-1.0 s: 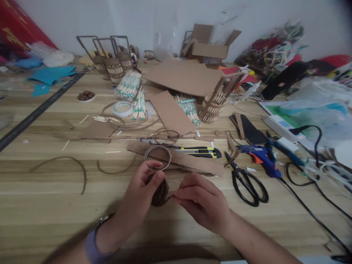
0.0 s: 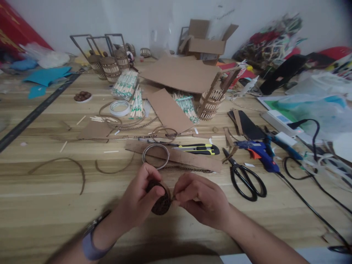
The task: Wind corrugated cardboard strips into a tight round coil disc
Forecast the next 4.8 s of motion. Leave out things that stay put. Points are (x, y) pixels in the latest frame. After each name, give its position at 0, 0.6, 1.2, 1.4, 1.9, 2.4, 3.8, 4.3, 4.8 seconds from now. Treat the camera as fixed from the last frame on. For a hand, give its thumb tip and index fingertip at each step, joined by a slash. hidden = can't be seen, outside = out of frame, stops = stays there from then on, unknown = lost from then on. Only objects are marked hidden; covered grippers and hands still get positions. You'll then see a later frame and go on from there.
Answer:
coiled corrugated cardboard disc: (159, 198) (162, 207) (159, 206) (161, 193) (179, 229) hidden outside (159, 184) (162, 183)
left hand: (166, 186)/(157, 182) (169, 201)/(164, 196) (167, 171)/(177, 183) (159, 171)/(178, 187) (197, 253)/(200, 227) unknown
right hand: (176, 200)/(177, 207) (167, 216)/(181, 205) (168, 207)/(166, 196) (168, 198)/(172, 192) (189, 181)/(166, 182) (142, 197)/(133, 244) unknown

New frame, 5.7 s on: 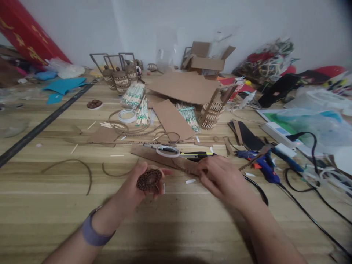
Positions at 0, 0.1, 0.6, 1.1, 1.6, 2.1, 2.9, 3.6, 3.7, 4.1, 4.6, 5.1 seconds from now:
coiled corrugated cardboard disc: (149, 180) (149, 178) (151, 200) (161, 196) (169, 195) (168, 196) (165, 196) (163, 197) (161, 198) (166, 182) (163, 191) (163, 201)
long corrugated cardboard strip: (234, 171) (234, 172) (228, 185) (226, 184) (224, 180) (223, 179) (222, 179) (222, 188) (222, 191) (227, 202) (213, 181) (210, 181)
left hand: (149, 161)/(163, 179) (150, 159)/(165, 178) (145, 182)/(169, 204) (150, 185)/(176, 193) (171, 191)/(182, 192) (173, 192)/(184, 193) (176, 201)/(180, 191) (167, 197)/(171, 187) (161, 198)/(169, 187) (167, 187)/(168, 168) (178, 208)/(170, 172) (166, 231)/(176, 175)
right hand: (200, 169)/(199, 175) (197, 175)/(196, 183) (175, 203)/(169, 173) (189, 179)/(175, 169) (179, 197)/(178, 192) (177, 198)/(176, 194) (172, 202)/(171, 199) (173, 204)/(173, 197) (175, 204)/(173, 198) (180, 192)/(174, 188) (182, 205)/(171, 197) (180, 205)/(174, 200)

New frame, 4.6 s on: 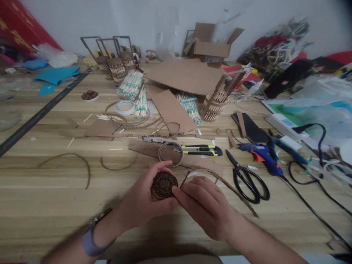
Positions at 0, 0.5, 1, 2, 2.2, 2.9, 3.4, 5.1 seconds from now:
coiled corrugated cardboard disc: (164, 186) (164, 196) (166, 183) (167, 181) (165, 184) (166, 188) (167, 186) hidden
long corrugated cardboard strip: (217, 176) (214, 176) (208, 165) (195, 148) (192, 151) (196, 158) (198, 158) hidden
left hand: (179, 202)/(171, 166) (168, 228)/(177, 170) (178, 205)/(169, 160) (178, 197)/(168, 162) (181, 195)/(168, 163) (178, 211)/(172, 166) (180, 204)/(170, 166) unknown
right hand: (184, 200)/(172, 192) (181, 200)/(176, 195) (186, 190)/(178, 187) (185, 190)/(177, 186) (186, 196)/(174, 189) (188, 195)/(177, 193) (187, 196)/(177, 192) (162, 188)/(145, 222)

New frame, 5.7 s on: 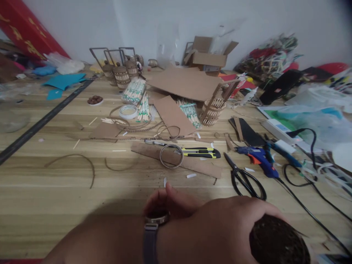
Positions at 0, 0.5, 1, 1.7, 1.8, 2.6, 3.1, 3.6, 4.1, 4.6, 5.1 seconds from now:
coiled corrugated cardboard disc: hidden (236, 202) (172, 190) (172, 204) (171, 200) (171, 198) (170, 201) (165, 179) (169, 183) (170, 185) (170, 186)
long corrugated cardboard strip: hidden (305, 223) (238, 207) (209, 231) (212, 224) (212, 217) (216, 225) (213, 211) (215, 210) (217, 213) (217, 214)
thin roll of double-sided tape: (171, 155) (171, 155) (169, 159) (175, 166) (172, 165) (168, 165) (169, 164) (158, 151) stops
small white piece of tape with backing: hidden hidden hidden hidden hidden hidden (187, 163) (192, 155) (183, 172) (182, 175) (180, 174)
right hand: (168, 179)/(151, 213) (177, 168)/(174, 167) (183, 163)/(178, 164) (188, 156)/(186, 146) (190, 155)/(189, 145) (186, 159)/(180, 157) (191, 161)/(188, 163) (197, 153)/(198, 154) (185, 178)/(183, 169) (182, 182)/(182, 172) (179, 181)/(179, 171)

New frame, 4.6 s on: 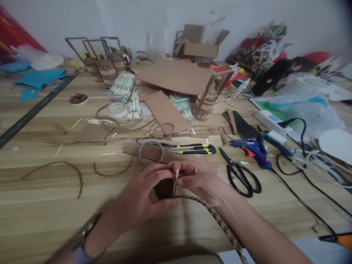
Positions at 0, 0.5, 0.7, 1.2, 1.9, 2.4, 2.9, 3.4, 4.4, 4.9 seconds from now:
long corrugated cardboard strip: (215, 214) (214, 215) (215, 216) (218, 222) (217, 217) (224, 224) (220, 222) (215, 212) (212, 216) (211, 218)
small white piece of tape with backing: (177, 177) (174, 176) (174, 176) (176, 182) (173, 180) (179, 188) (174, 179) (172, 178) hidden hidden
left hand: (174, 200)/(176, 179) (175, 202)/(175, 180) (174, 203)/(175, 181) (174, 206)/(171, 181) (170, 200)/(163, 182) (171, 198)/(172, 187) (174, 197)/(176, 175) (169, 190)/(170, 168) (162, 186)/(169, 167) (163, 187)/(170, 167)
right hand: (177, 186)/(176, 174) (173, 185)/(174, 173) (172, 182)/(173, 174) (172, 180)/(174, 176) (170, 176)/(170, 172) (169, 177)/(166, 166) (172, 185)/(166, 162) (174, 171)/(175, 175) (174, 175)/(172, 180) (172, 175)/(170, 179)

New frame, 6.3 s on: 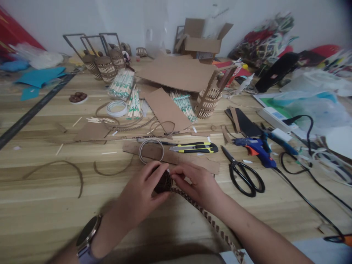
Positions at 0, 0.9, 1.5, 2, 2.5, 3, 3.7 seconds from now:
coiled corrugated cardboard disc: (163, 182) (164, 181) (163, 180) (157, 171) (161, 177) (168, 188) (170, 188)
long corrugated cardboard strip: (212, 221) (213, 219) (214, 221) (208, 213) (235, 203) (230, 198) (190, 136)
small white piece of tape with backing: hidden (174, 171) (184, 171) (180, 198) stops
left hand: (164, 186)/(169, 167) (162, 190)/(167, 167) (164, 190)/(165, 165) (161, 180)/(158, 159) (165, 186)/(165, 162) (169, 195)/(177, 174) (164, 190)/(176, 172)
right hand: (174, 174)/(170, 178) (183, 168)/(180, 174) (187, 166)/(181, 168) (174, 186)/(176, 182) (179, 177)/(182, 177) (176, 180)/(178, 178) (170, 185)/(182, 179)

